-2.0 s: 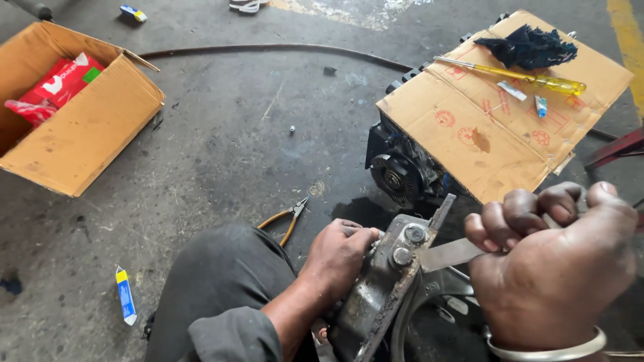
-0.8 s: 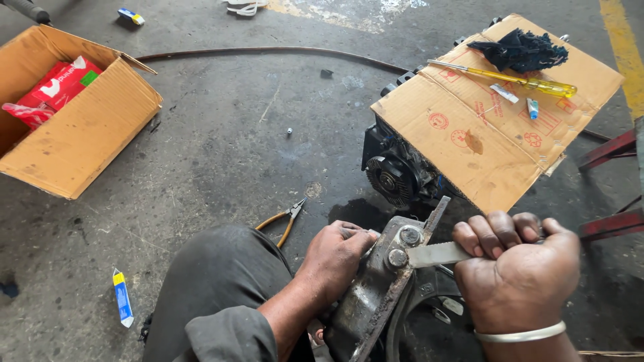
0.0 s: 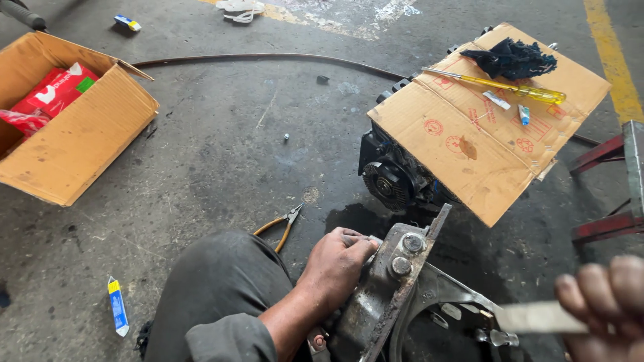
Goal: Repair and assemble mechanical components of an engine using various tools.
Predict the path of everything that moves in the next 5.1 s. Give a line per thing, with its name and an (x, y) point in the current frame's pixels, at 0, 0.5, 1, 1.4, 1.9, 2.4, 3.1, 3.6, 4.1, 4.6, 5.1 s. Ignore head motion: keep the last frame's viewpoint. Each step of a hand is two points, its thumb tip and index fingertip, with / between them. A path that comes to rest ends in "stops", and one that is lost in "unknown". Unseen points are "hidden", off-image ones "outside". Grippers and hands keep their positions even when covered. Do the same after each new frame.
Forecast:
metal gearbox cover with shift forks: (387, 299) (399, 313) (435, 339) (430, 344) (414, 336) (412, 341) (436, 361) (436, 361) (438, 355) (444, 342) (447, 343)
flat hacksaw blade piece: (558, 317) (531, 290) (540, 302) (539, 312) (517, 305) (521, 307) (532, 317) stops
left hand: (372, 240)/(364, 245) (384, 256)/(383, 262) (410, 282)/(400, 269) (419, 260)/(398, 258) (435, 235)/(433, 231) (436, 238)/(440, 241) (457, 255)/(447, 255) (458, 255)/(446, 260) (458, 255)/(448, 259) stops
right hand: outside (511, 265)/(504, 281) (519, 280)/(500, 303) (516, 290)/(501, 313) (477, 294)/(483, 315) (476, 295)/(485, 316) (489, 316)/(492, 326) (489, 311)/(494, 323) (488, 310)/(492, 322) (487, 316)/(493, 326) (487, 322)/(495, 326)

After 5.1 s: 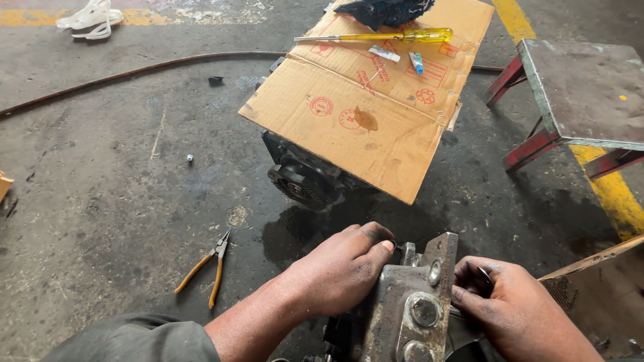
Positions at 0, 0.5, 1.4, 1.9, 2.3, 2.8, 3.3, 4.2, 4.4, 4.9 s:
metal gearbox cover with shift forks: (409, 338) (409, 338) (407, 351) (382, 359) (384, 355) (381, 357) (380, 358) (396, 352) (398, 354) (402, 360)
left hand: (387, 244)/(387, 246) (387, 246)/(387, 248) (392, 251)/(389, 246) (377, 232)/(386, 231) (394, 260)/(394, 222) (418, 297)/(402, 209) (416, 295)/(386, 206) (436, 303)/(400, 210) (422, 324)/(393, 209) outside/(409, 233)
right hand: (445, 293)/(454, 292) (443, 292)/(451, 292) (441, 289)/(449, 299) (440, 279)/(452, 288) (457, 262)/(452, 286) (445, 271)/(448, 283) (443, 275)/(451, 290) stops

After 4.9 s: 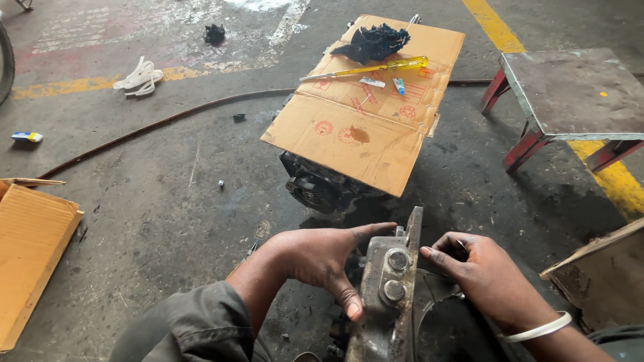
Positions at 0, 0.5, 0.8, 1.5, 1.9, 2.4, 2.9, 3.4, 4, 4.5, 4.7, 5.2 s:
left hand: (355, 319)/(389, 219) (358, 318)/(391, 238) (358, 331)/(392, 246) (367, 336)/(384, 250) (364, 334)/(378, 241) (361, 335)/(381, 240) (364, 331)/(379, 235) (363, 330)/(381, 241) unknown

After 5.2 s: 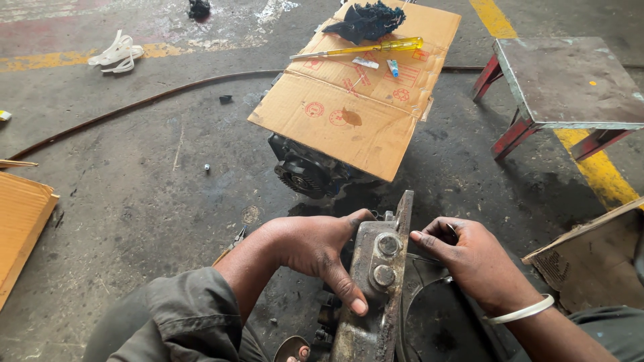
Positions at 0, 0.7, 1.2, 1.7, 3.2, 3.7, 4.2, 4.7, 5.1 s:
flat hacksaw blade piece: (452, 230) (451, 230) (473, 221) (527, 235) (480, 215) (473, 219) (481, 219) (490, 224) (487, 227)
left hand: (357, 312)/(374, 227) (359, 317)/(371, 227) (355, 315)/(368, 216) (356, 317)/(367, 212) (345, 322)/(358, 221) stops
right hand: (411, 234)/(421, 251) (411, 234)/(422, 253) (430, 224)/(438, 244) (579, 196)/(582, 199) (440, 224)/(432, 221) (426, 230)/(425, 228) (445, 223)/(440, 220) (440, 229)/(436, 228) (442, 230)/(439, 227)

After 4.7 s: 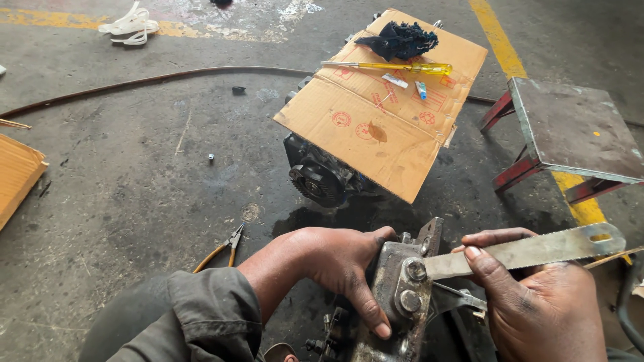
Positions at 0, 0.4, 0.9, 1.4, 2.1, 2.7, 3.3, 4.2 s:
metal gearbox cover with shift forks: (397, 326) (395, 325) (390, 324) (394, 326) (402, 324) (401, 315) (387, 311) (385, 309)
flat hacksaw blade piece: (523, 252) (519, 255) (507, 255) (522, 264) (543, 229) outside outside outside
left hand: (376, 335)/(379, 229) (373, 334)/(377, 228) (371, 336)/(372, 227) (373, 333)/(374, 227) (379, 334)/(382, 226) (381, 333)/(391, 225) (380, 329)/(394, 231) (375, 320)/(381, 220)
right hand: (471, 250)/(465, 249) (473, 252)/(468, 248) (453, 251)/(451, 248) (464, 267)/(452, 260) (505, 217)/(497, 199) (597, 218)/(590, 205) outside outside

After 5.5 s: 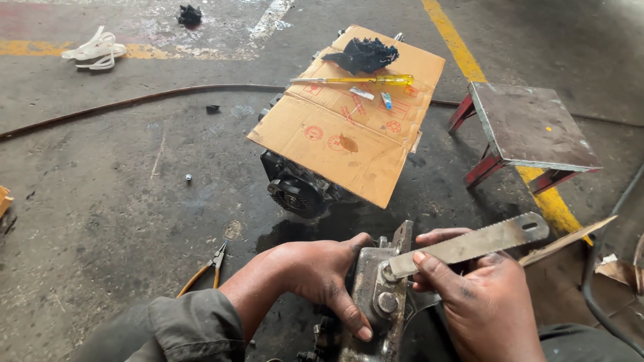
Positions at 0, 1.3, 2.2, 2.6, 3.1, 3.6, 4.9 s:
metal gearbox cover with shift forks: (378, 325) (348, 318) (349, 321) (350, 321) (349, 320) (349, 320) (353, 325)
flat hacksaw blade piece: (468, 245) (490, 294) (476, 286) (475, 283) (483, 290) (477, 292) (497, 342)
left hand: (357, 340)/(356, 235) (346, 323)/(366, 247) (346, 326)/(358, 235) (347, 328)/(363, 241) (348, 325)/(354, 232) (348, 327)/(366, 247) (348, 327)/(371, 254)
right hand: (421, 256)/(421, 245) (451, 329)/(444, 276) (445, 311)/(439, 287) (447, 315)/(439, 285) (450, 322)/(447, 288) (454, 316)/(454, 291) (475, 343)/(476, 313)

